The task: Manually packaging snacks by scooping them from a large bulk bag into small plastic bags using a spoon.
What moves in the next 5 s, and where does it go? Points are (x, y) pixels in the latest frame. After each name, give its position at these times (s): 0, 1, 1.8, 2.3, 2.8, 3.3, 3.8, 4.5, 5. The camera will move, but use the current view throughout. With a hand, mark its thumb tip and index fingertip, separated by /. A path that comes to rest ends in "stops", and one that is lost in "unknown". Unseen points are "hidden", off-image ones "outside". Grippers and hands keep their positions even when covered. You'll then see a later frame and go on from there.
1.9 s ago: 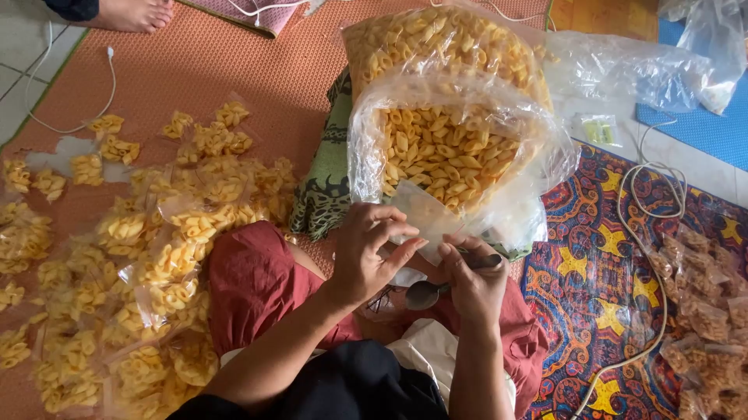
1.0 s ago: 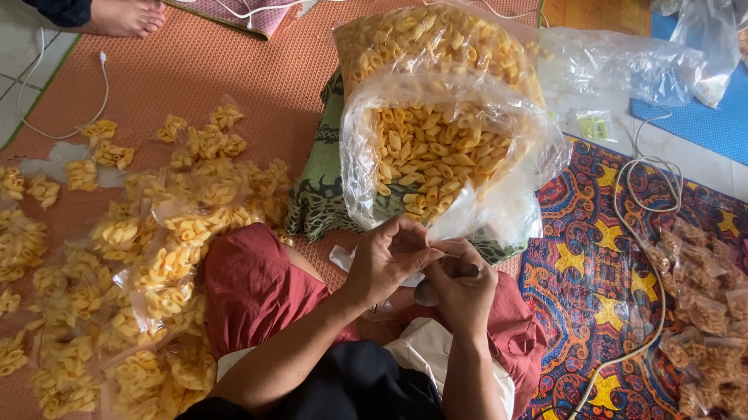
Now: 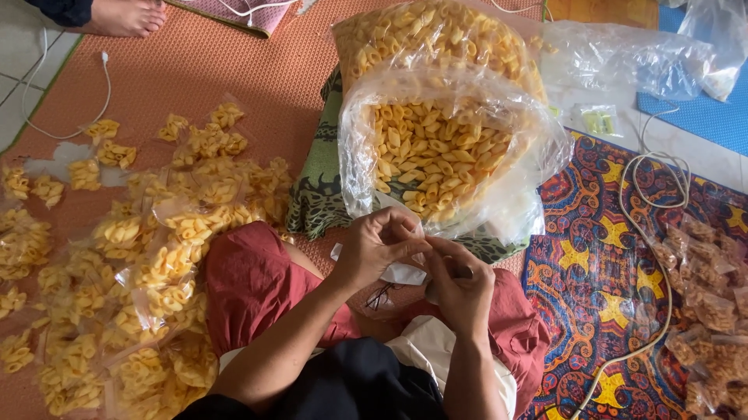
metal spoon: (442, 286) hidden hidden hidden (497, 226) (443, 200) (445, 195) (504, 199) (453, 188)
small clear plastic snack bag: (430, 231) (439, 180) (431, 187) (431, 194) (402, 179) (385, 176) (398, 188) (411, 184) (424, 186)
left hand: (429, 249)/(415, 232) (428, 193)/(437, 168) (448, 233)/(461, 161) (425, 212)/(440, 178) (425, 195)/(417, 165) (413, 190)/(401, 162) (424, 205)/(414, 173) (432, 208)/(419, 175) (440, 211)/(432, 171)
right hand: (423, 255)/(422, 242) (453, 187)/(449, 184) (445, 205)/(441, 199) (445, 209)/(448, 212) (516, 204)/(504, 193) (461, 188)/(452, 203) (484, 194)/(464, 193) (585, 200)/(553, 197) (461, 174)/(457, 175)

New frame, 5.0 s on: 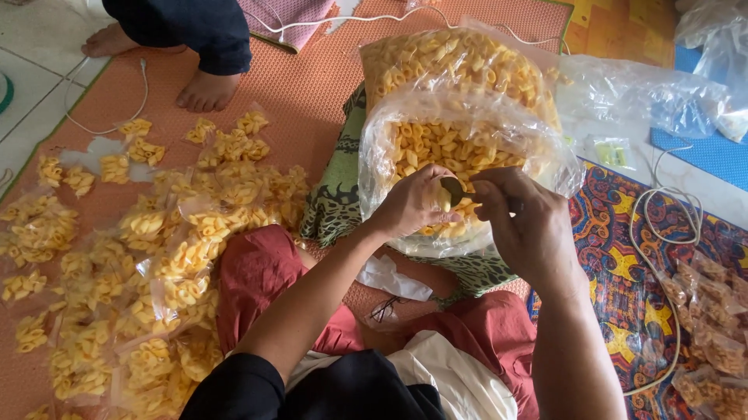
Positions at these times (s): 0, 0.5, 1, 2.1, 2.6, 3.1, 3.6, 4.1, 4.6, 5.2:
metal spoon: (473, 195) (466, 219) (446, 215) (503, 189) (454, 215) (442, 218) (488, 211) (508, 207) (513, 209) (542, 211)
small clear plastic snack bag: (442, 195) (409, 165) (399, 162) (421, 167) (406, 166) (400, 164) (408, 183) (430, 184) (426, 184) (437, 180)
left hand: (456, 220)/(451, 181) (438, 188)/(425, 148) (427, 181)/(413, 146) (447, 183)/(437, 152) (433, 179)/(422, 151) (428, 176)/(414, 147) (433, 200)/(422, 168) (446, 206)/(442, 165) (437, 207)/(438, 165) (461, 204)/(456, 164)
right hand: (482, 182)/(478, 183) (507, 197)/(490, 201) (472, 202)/(452, 206) (529, 183)/(516, 177) (473, 205)/(456, 207) (463, 207)/(447, 207) (545, 214)/(523, 212) (571, 194)/(542, 196) (588, 191)/(553, 192) (633, 201)/(604, 200)

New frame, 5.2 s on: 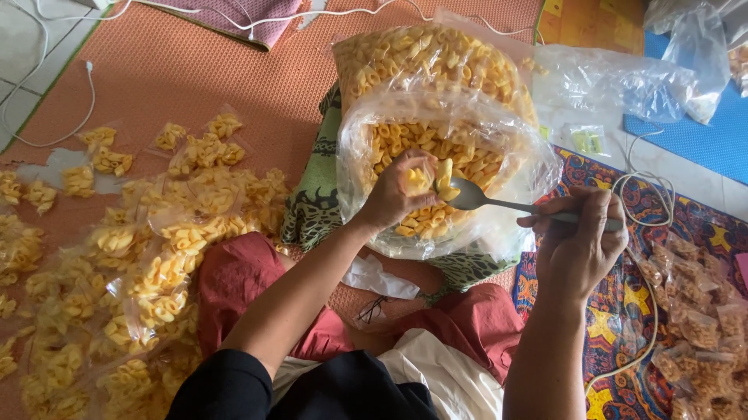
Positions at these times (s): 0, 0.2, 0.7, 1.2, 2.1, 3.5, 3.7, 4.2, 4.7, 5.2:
metal spoon: (520, 208) (525, 208) (462, 181) (446, 176) (468, 187) (462, 210) (492, 204) (453, 191) (454, 198) (484, 201)
small clear plastic snack bag: (416, 178) (415, 167) (428, 185) (420, 184) (425, 194) (387, 176) (395, 180) (407, 178) (403, 180) (387, 175)
left hand: (441, 202)/(435, 161) (438, 190)/(429, 151) (450, 209)/(442, 168) (445, 205)/(436, 167) (437, 224)/(447, 185) (412, 191)/(403, 155) (419, 200)/(411, 162) (430, 200)/(421, 157) (428, 198)/(417, 159) (420, 187)/(401, 152)
right hand: (607, 195)/(580, 194) (613, 198)/(585, 196) (491, 123)/(483, 137) (453, 160)/(451, 159) (493, 198)/(502, 149) (514, 212)/(504, 202) (552, 205)/(539, 193) (470, 185)/(468, 174) (476, 208)/(474, 197) (524, 207)/(511, 190)

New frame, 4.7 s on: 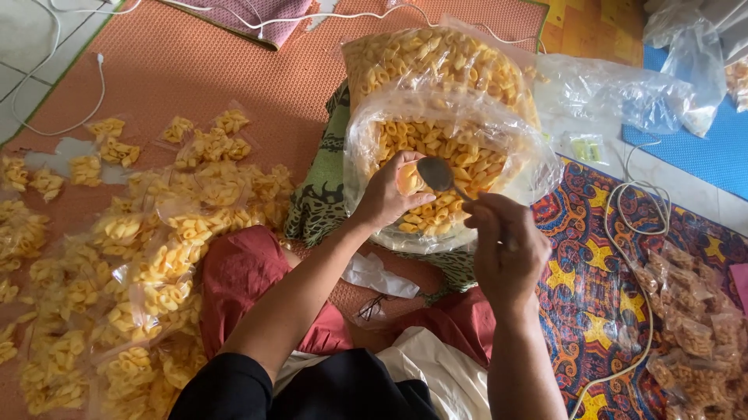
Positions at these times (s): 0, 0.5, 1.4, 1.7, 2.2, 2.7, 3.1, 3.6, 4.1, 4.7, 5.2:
metal spoon: (463, 195) (491, 200) (463, 211) (484, 199) (475, 199) (478, 207) (479, 210) (460, 261) (445, 300) (439, 313) (439, 275)
small clear plastic snack bag: (409, 178) (393, 173) (386, 173) (398, 179) (401, 182) (405, 186) (406, 190) (424, 215) (422, 253) (425, 260) (426, 201)
left hand: (433, 197)/(424, 158) (426, 185)/(408, 151) (411, 187)/(395, 149) (421, 198)/(411, 156) (425, 201)/(415, 157) (428, 207)/(421, 162) (433, 212)/(427, 165) (432, 216)/(430, 185) (443, 268)/(433, 238) (434, 275)/(433, 235) (426, 201)/(424, 196)
right hand: (484, 205)/(482, 194) (531, 205)/(519, 188) (518, 213)/(503, 205) (540, 206)/(521, 193) (493, 218)/(495, 202) (504, 226)/(503, 211) (504, 235)/(499, 221) (416, 251)/(446, 227) (453, 251)/(450, 250) (451, 256)/(451, 257) (431, 210)/(436, 206)

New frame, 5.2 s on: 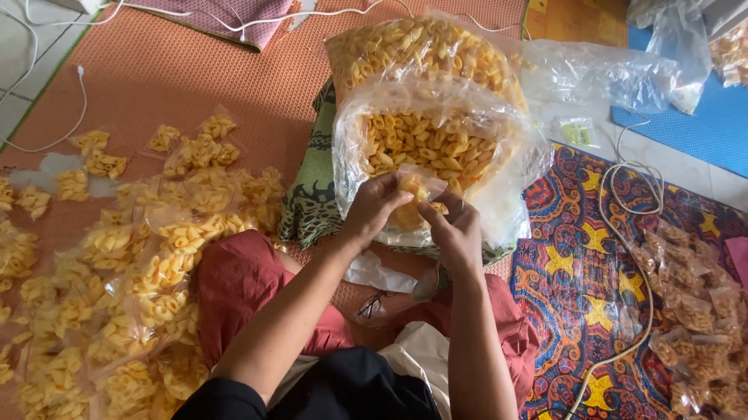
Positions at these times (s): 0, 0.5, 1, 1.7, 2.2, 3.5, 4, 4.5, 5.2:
metal spoon: (434, 268) (419, 249) (417, 245) (415, 234) hidden (487, 245) (443, 274) (458, 279) hidden
small clear plastic snack bag: (416, 196) (413, 174) (415, 172) (411, 164) (407, 165) (396, 188) (409, 214) (398, 222) (399, 222)
left hand: (417, 196)/(415, 191) (420, 176)/(411, 166) (419, 171)/(418, 160) (417, 167)/(412, 156) (409, 165)/(410, 151) (400, 190)/(386, 174) (401, 203)/(399, 201) (405, 202)/(406, 201) (392, 205)/(391, 200)
right hand: (421, 204)/(426, 200) (423, 181)/(428, 182) (419, 179)/(424, 180) (421, 165)/(424, 171) (444, 151)/(447, 151) (422, 190)/(429, 160) (412, 217)/(431, 182) (418, 221)/(421, 218) (433, 218)/(432, 218)

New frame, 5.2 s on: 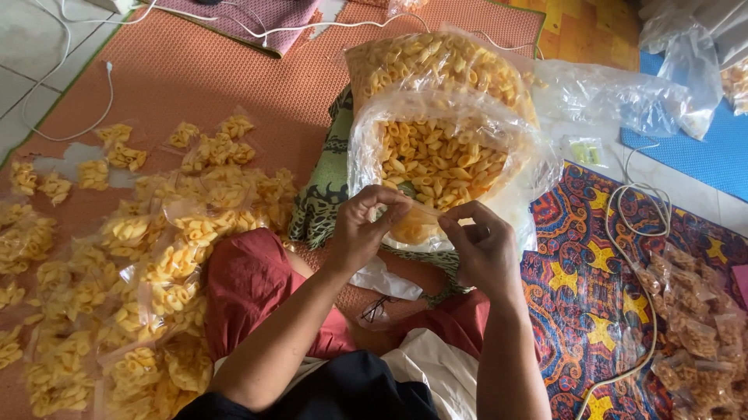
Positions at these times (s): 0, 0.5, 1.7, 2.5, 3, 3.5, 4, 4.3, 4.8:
small clear plastic snack bag: (414, 224) (406, 239) (335, 285) (150, 344) (147, 337) (154, 318) stops
small clear plastic snack bag: hidden hidden hidden hidden hidden (512, 242) (520, 248) (443, 275) (407, 274)
left hand: (407, 208)/(407, 203) (403, 230)/(402, 232) (324, 298)/(323, 295) (118, 354)/(115, 354) (118, 349)/(113, 339) (190, 298)/(173, 282) (310, 288)/(310, 277) (413, 321)/(429, 304) (405, 274)/(412, 260)
right hand: (447, 222)/(446, 223) (421, 241)/(423, 242) (349, 302)/(357, 293) (381, 296)/(381, 295) (382, 299)/(382, 297) (520, 236)/(526, 234) (522, 246)/(523, 242) (449, 302)/(451, 304) (421, 301)/(430, 281)

